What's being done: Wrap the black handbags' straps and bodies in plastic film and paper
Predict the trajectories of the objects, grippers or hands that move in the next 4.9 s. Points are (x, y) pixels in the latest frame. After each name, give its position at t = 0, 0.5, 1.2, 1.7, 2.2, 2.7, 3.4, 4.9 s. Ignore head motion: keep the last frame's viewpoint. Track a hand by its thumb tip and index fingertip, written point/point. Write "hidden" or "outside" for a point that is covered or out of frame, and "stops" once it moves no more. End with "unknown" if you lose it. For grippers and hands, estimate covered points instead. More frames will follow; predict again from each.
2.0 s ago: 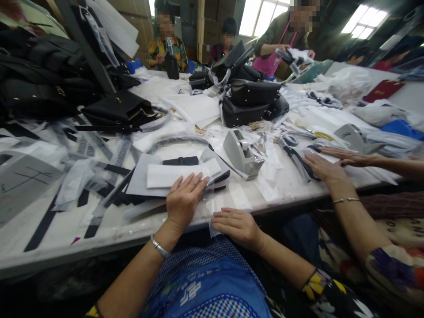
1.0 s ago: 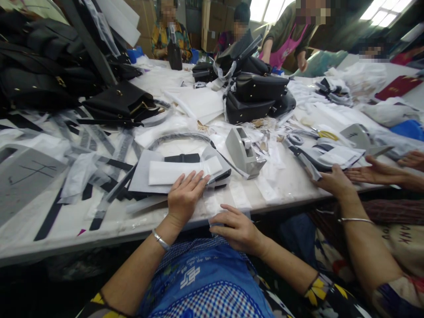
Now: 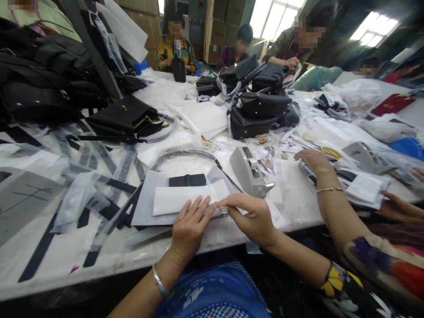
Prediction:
black handbag wrapped in white paper: (185, 196) (185, 196) (185, 196) (185, 196) (185, 196) (184, 195) (185, 189) (171, 162)
taped white paper strip: (223, 205) (214, 199) (217, 201) (218, 202) (215, 191) (214, 201) (205, 182) (176, 150)
left hand: (208, 216)/(215, 207) (204, 213)/(211, 209) (203, 213)/(211, 208) (203, 215)/(211, 209) (200, 218)/(207, 208) (169, 222)/(182, 206) (163, 217)/(169, 203) (159, 201)/(142, 178)
right hand: (226, 204)/(219, 208) (211, 188)/(210, 188) (210, 184)/(213, 178) (207, 174)/(211, 174) (213, 206)/(206, 198) (200, 229)/(202, 243) (186, 227)/(190, 223) (208, 212)/(213, 194)

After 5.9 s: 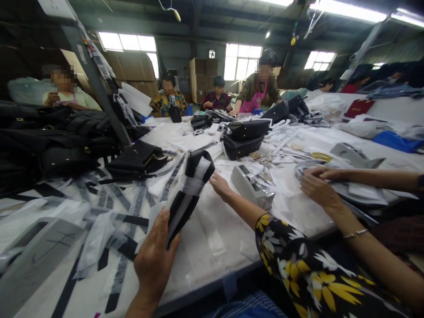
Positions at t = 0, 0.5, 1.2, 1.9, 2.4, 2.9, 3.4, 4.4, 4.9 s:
black handbag wrapped in white paper: (182, 196) (196, 205) (216, 235) (220, 234) (220, 238) (218, 238) (212, 235) (221, 231) (219, 231)
taped white paper strip: (191, 185) (221, 196) (254, 239) hidden hidden hidden hidden hidden hidden
taped white paper strip: hidden hidden (197, 190) (207, 236) (214, 264) (208, 260) (200, 238) (208, 233) (207, 231)
left hand: (174, 230)/(165, 213) (187, 236)/(196, 222) (217, 275)/(232, 262) (219, 275)/(235, 260) (218, 274)/(232, 260) (218, 273)/(234, 258) (218, 270)/(233, 256) (208, 268)/(211, 254) (210, 271)/(217, 252)

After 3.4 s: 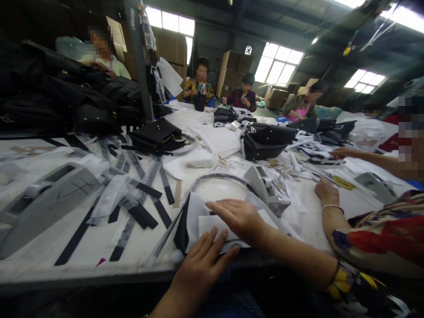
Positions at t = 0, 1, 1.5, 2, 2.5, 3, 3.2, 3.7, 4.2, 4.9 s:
black handbag wrapped in white paper: (221, 223) (230, 221) (228, 221) (222, 225) (222, 224) (224, 222) (224, 221) (220, 224) (221, 218) (226, 216)
left hand: (221, 256)/(238, 248) (211, 251)/(216, 239) (213, 254)/(223, 239) (211, 255)/(223, 241) (211, 256)/(223, 241) (211, 253)/(222, 240) (212, 253)/(223, 239) (213, 254)/(224, 240) (213, 251)/(224, 238) (212, 249)/(223, 235)
right hand: (219, 214)/(206, 205) (225, 249)/(216, 235) (225, 219)/(218, 212) (205, 207)/(208, 214) unknown

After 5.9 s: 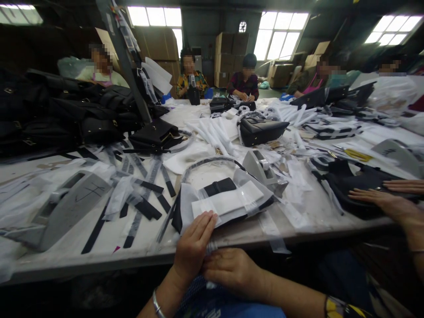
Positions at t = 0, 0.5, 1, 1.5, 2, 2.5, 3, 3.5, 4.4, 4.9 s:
black handbag wrapped in white paper: (222, 200) (219, 206) (216, 206) (225, 206) (224, 207) (215, 205) (222, 204) (222, 203) (219, 201) (216, 201)
taped white paper strip: (248, 201) (251, 204) (250, 204) (254, 212) (252, 212) (251, 210) (249, 209) (249, 206) (247, 204) (247, 202)
taped white paper strip: (211, 263) (212, 263) (212, 263) (212, 263) (212, 263) (212, 263) (211, 267) (210, 273) (205, 213) (202, 209)
left hand: (208, 229)/(216, 216) (209, 233)/(217, 220) (209, 233)/(217, 219) (202, 232)/(212, 219) (198, 229)/(209, 221) (198, 230)/(209, 220) (201, 232)/(210, 221) (199, 232)/(209, 221) (199, 238)/(207, 220) (204, 232)/(208, 214)
right hand: (213, 281)/(205, 277) (207, 191)/(206, 191) (198, 194)/(197, 195) (208, 194)/(207, 189) (201, 194)/(201, 195) (215, 200)/(208, 203) (218, 274)/(205, 272) (219, 291)/(203, 291) (200, 207)/(204, 201) (243, 176)/(241, 173)

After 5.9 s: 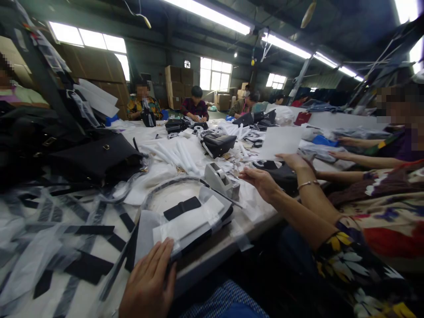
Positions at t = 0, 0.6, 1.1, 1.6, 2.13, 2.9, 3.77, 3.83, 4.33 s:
clear tape piece: (240, 174) (249, 201) (225, 224) (170, 233) stops
right hand: (242, 170)/(240, 175) (247, 198)/(249, 201) (234, 223)/(226, 224) (177, 243)/(180, 238) (166, 230)/(169, 228) (163, 231)/(162, 215) (157, 222)/(162, 220) (158, 227)/(163, 222) (161, 213)/(165, 214)

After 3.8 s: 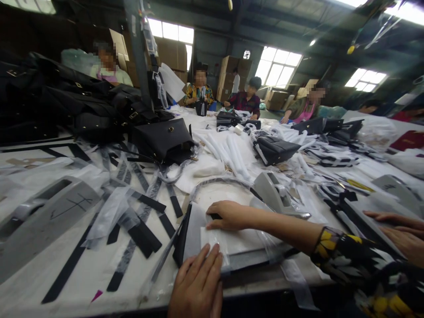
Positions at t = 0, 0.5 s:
right hand: (205, 227)/(208, 221) (207, 211)/(210, 213)

